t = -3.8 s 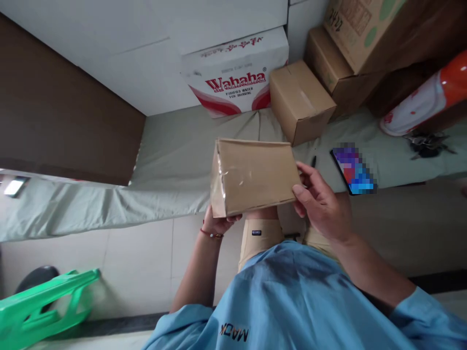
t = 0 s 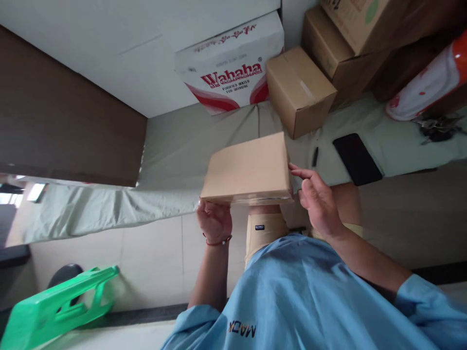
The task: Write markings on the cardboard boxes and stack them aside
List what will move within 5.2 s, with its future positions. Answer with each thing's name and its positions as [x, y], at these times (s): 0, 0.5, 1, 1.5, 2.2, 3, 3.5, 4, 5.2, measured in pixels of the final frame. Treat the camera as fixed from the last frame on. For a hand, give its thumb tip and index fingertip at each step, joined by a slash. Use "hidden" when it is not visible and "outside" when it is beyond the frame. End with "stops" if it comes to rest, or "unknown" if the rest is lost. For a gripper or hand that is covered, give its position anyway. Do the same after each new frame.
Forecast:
oblong taped cardboard box: [248, 171] [264, 181] [265, 166] [268, 185] [261, 175] [266, 173] [263, 192] [280, 172] [275, 177]
black smartphone: [358, 158] [358, 158] [358, 158] [358, 158] [358, 158] [352, 153] [352, 150] [362, 152] [268, 146]
left hand: [203, 199]/[212, 196] [235, 207]/[222, 189] [233, 202]/[226, 198] [232, 192]/[231, 186] [242, 217]/[233, 203] [259, 179]/[243, 149] [256, 194]/[240, 198] [275, 194]/[267, 201] [250, 161]/[252, 161]
right hand: [296, 184]/[286, 174] [297, 184]/[299, 173] [301, 193]/[308, 170] [316, 195]/[308, 172] [318, 179]/[312, 168] [344, 171]/[369, 160] [341, 164]/[363, 154] [356, 157]/[361, 155] [269, 170]/[286, 139]

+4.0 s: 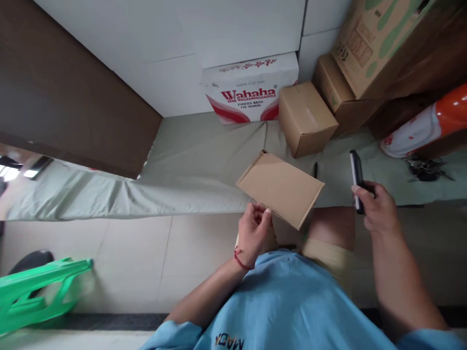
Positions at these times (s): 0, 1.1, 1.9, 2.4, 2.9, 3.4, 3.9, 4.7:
oblong taped cardboard box: [280, 188] [274, 191] [272, 189] [284, 186] [273, 191] [271, 197] [273, 198] [273, 200]
black smartphone: [357, 181] [276, 164] [281, 163] [336, 173] [367, 179] [360, 180] stops
black and gray marker pen: [315, 171] [315, 171] [315, 171] [315, 171] [315, 171] [303, 179] [322, 146] [250, 138]
left hand: [273, 207]/[264, 213] [254, 172]/[256, 173] [254, 172]/[256, 173] [259, 170]/[262, 167] [261, 168]/[264, 165] [262, 172]/[266, 170] [266, 162]/[269, 160] [265, 165]/[274, 159]
right hand: [351, 184]/[356, 183] [271, 184]/[290, 159] [269, 183]/[294, 160] unknown

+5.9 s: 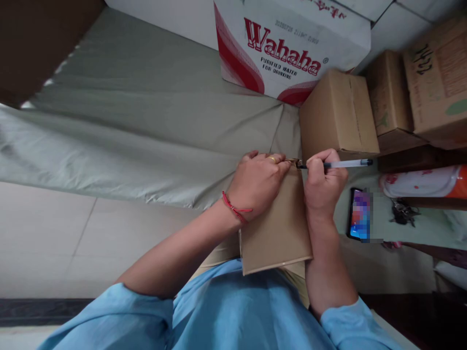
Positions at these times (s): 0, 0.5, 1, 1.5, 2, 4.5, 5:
oblong taped cardboard box: [276, 221] [276, 221] [275, 220] [276, 218] [273, 214] hidden [200, 135]
black and gray marker pen: [336, 164] [335, 165] [339, 163] [366, 193] [344, 246] [324, 183] [324, 183]
left hand: [280, 170]/[288, 166] [280, 170]/[289, 167] [280, 170]/[289, 167] [278, 169]/[288, 167] [225, 209]/[223, 203] unknown
right hand: [315, 160]/[311, 167] [313, 159]/[310, 164] [316, 158]/[313, 162] [354, 166]/[344, 159] [320, 228]/[318, 228] [341, 218]/[366, 218] [343, 213]/[357, 215]

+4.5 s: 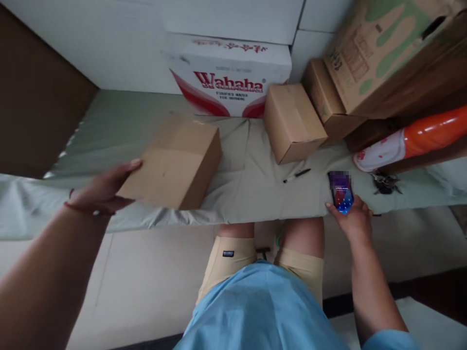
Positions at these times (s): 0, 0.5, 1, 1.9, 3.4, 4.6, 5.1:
oblong taped cardboard box: hidden [174, 162] [242, 209] [237, 199] [249, 197] [242, 201] [261, 211]
black smartphone: [341, 192] [339, 190] [322, 191] [261, 194] [316, 218] [333, 195] [336, 200]

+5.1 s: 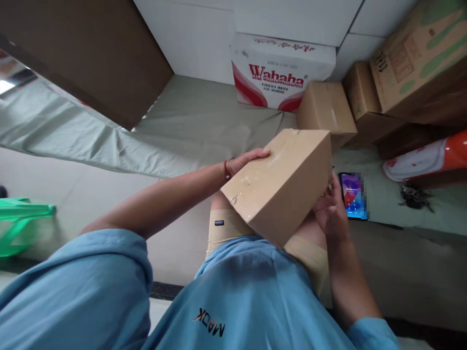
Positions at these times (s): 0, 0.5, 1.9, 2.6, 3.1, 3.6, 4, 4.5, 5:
oblong taped cardboard box: [281, 185] [285, 203] hidden [282, 184] [279, 183] [284, 181] [274, 182] [281, 199] [283, 206]
left hand: [272, 152]/[275, 165] [246, 162]/[266, 176] unknown
right hand: [328, 205]/[327, 171] [326, 198]/[311, 195] unknown

